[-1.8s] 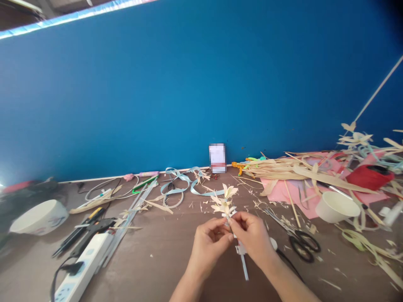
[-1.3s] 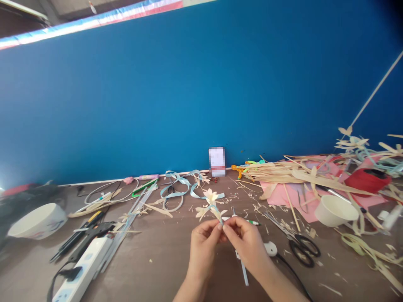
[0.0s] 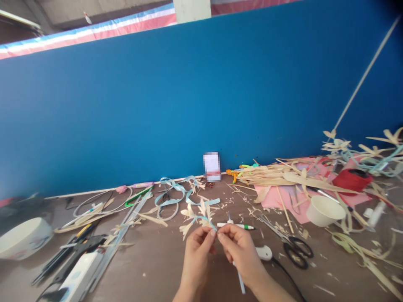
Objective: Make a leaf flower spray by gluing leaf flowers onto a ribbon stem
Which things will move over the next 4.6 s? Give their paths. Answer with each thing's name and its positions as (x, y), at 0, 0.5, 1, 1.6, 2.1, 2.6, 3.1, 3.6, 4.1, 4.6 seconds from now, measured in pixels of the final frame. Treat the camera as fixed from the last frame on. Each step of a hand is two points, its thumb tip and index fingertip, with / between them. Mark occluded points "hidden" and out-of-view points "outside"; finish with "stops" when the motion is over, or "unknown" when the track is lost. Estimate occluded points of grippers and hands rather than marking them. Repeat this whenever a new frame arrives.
leaf flower spray with blue ribbon stem: (203, 219) (201, 219) (209, 216) (208, 216) (207, 217) (207, 216) (208, 216) (213, 222) (222, 230) (229, 239)
left hand: (215, 231)/(216, 235) (214, 230)/(213, 237) (215, 230)/(217, 234) (214, 231)/(215, 237) (215, 232)/(215, 238) (214, 230)/(213, 237) (215, 231)/(217, 236) (218, 240)/(220, 246) (222, 245)/(223, 250) (222, 251)/(224, 254)
right hand: (216, 232)/(218, 241) (216, 236)/(217, 240) (219, 235)/(216, 241) (215, 231)/(218, 243) (216, 233)/(218, 243) (217, 235)/(218, 244) (215, 234)/(218, 244) (222, 232)/(218, 232) (222, 233)/(225, 242) (221, 241)/(225, 243)

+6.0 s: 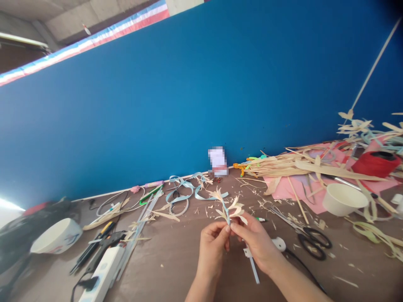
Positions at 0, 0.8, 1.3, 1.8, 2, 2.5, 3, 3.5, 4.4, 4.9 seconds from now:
left hand: (231, 226)/(232, 227) (235, 228)/(238, 231) (233, 229)/(235, 236) (229, 226)/(233, 234) (229, 225)/(233, 233) (227, 222)/(232, 230) (231, 224)/(230, 226) (232, 226)/(232, 219) (230, 221)/(229, 224) (230, 222)/(227, 224)
right hand: (230, 225)/(229, 220) (231, 220)/(235, 227) (231, 223)/(234, 229) (230, 224)/(230, 227) (230, 222)/(230, 225) (231, 227)/(228, 227) (233, 225)/(232, 231) stops

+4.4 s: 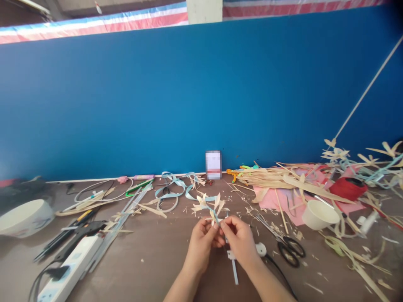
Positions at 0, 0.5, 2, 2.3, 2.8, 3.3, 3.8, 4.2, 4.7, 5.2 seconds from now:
right hand: (221, 223)/(222, 231) (222, 221)/(221, 230) (223, 223)/(219, 223) (222, 226)/(219, 227) (223, 227)/(221, 234) (222, 225)/(220, 231) (223, 224)/(221, 229) (223, 223)/(221, 220) (218, 231)/(218, 234) (217, 227)/(221, 235)

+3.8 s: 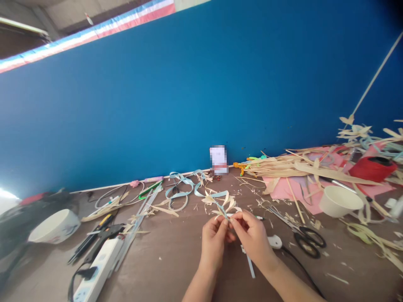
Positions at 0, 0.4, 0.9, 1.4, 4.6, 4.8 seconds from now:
leaf flower spray with blue ribbon stem: (222, 208) (217, 208) (216, 208) (219, 209) (217, 216) (220, 218)
white hot glue gun: (273, 242) (273, 242) (273, 242) (273, 242) (270, 236) (262, 250)
right hand: (233, 219)/(231, 224) (233, 218)/(230, 215) (229, 225)/(229, 229) (227, 222)/(232, 230) (277, 253)/(274, 248) (264, 255)/(263, 251)

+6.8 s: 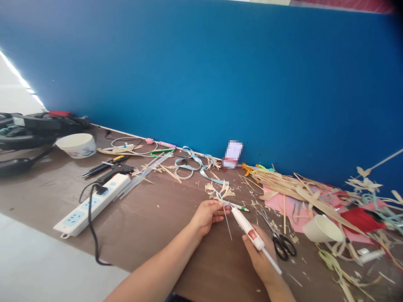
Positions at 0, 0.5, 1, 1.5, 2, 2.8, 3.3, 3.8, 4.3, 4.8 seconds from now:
white hot glue gun: (248, 229) (247, 232) (245, 233) (243, 233) (240, 234) (239, 237) (242, 234) (242, 235) (240, 234) (238, 237)
right hand: (245, 234)/(245, 233) (244, 236)/(244, 233) (242, 238)/(243, 233) (240, 239)/(242, 232) stops

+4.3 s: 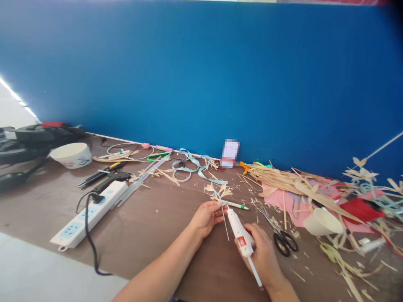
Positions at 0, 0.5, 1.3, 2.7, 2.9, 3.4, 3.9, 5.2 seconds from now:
leaf flower spray with blue ribbon stem: (219, 198) (218, 198) (216, 191) (219, 196) (220, 196) (215, 194) (211, 190) (215, 193)
white hot glue gun: (240, 233) (239, 236) (238, 219) (257, 234) stops
left hand: (224, 204)/(223, 206) (223, 204)/(224, 205) (220, 199)/(220, 202) (224, 203)/(225, 208) (224, 204)/(224, 208) (221, 200)/(221, 205) (217, 197)/(218, 200) (221, 201)/(222, 207)
right hand: (240, 239)/(242, 229) (240, 240)/(241, 230) (250, 229)/(246, 217) (226, 208)/(222, 212) (226, 210)/(222, 214) (225, 215)/(221, 211) (220, 215)/(218, 207) (224, 209)/(222, 204)

